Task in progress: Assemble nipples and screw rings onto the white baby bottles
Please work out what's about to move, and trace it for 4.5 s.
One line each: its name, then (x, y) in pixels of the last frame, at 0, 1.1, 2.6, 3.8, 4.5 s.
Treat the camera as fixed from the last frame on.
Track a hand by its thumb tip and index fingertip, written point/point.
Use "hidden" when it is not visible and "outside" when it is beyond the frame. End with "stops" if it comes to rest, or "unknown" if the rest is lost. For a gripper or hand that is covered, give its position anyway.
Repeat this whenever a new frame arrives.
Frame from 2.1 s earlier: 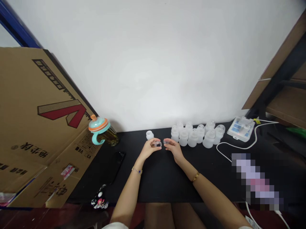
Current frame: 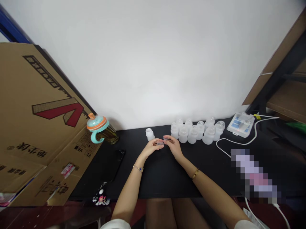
right hand: (165, 141)/(164, 137) (162, 143)/(160, 143) (165, 139)/(164, 138) (164, 141)/(164, 140) (163, 142)/(162, 140)

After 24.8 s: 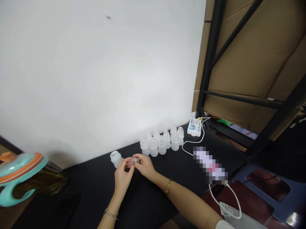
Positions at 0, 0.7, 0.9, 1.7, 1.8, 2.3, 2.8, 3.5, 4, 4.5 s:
white baby bottle: (117, 159) (117, 159) (117, 159) (117, 159) (117, 159) (117, 159) (117, 159) (103, 162) (108, 159) (120, 160)
translucent screw ring: (134, 161) (133, 161) (133, 162) (133, 161) (133, 162) (132, 159) (132, 158) (133, 158) (133, 159) (134, 154)
clear silicone nipple: (134, 161) (133, 160) (133, 160) (133, 160) (133, 161) (132, 158) (133, 156) (133, 156) (133, 156) (135, 151)
left hand: (133, 162)/(132, 159) (131, 160)/(131, 160) (132, 160)/(133, 161) (131, 161)/(132, 161) (131, 161)/(133, 161) (130, 160)/(131, 156) (116, 157)/(106, 154) (97, 159)/(104, 156) (107, 158)/(109, 156) (123, 163)/(122, 157)
right hand: (135, 163)/(132, 157) (134, 158)/(131, 160) (134, 159)/(131, 162) (134, 162)/(132, 158) (134, 162)/(132, 160) (133, 156)/(131, 157) (134, 155)/(133, 157) (136, 154)/(134, 157) (133, 158)/(134, 153) (136, 153)/(136, 151)

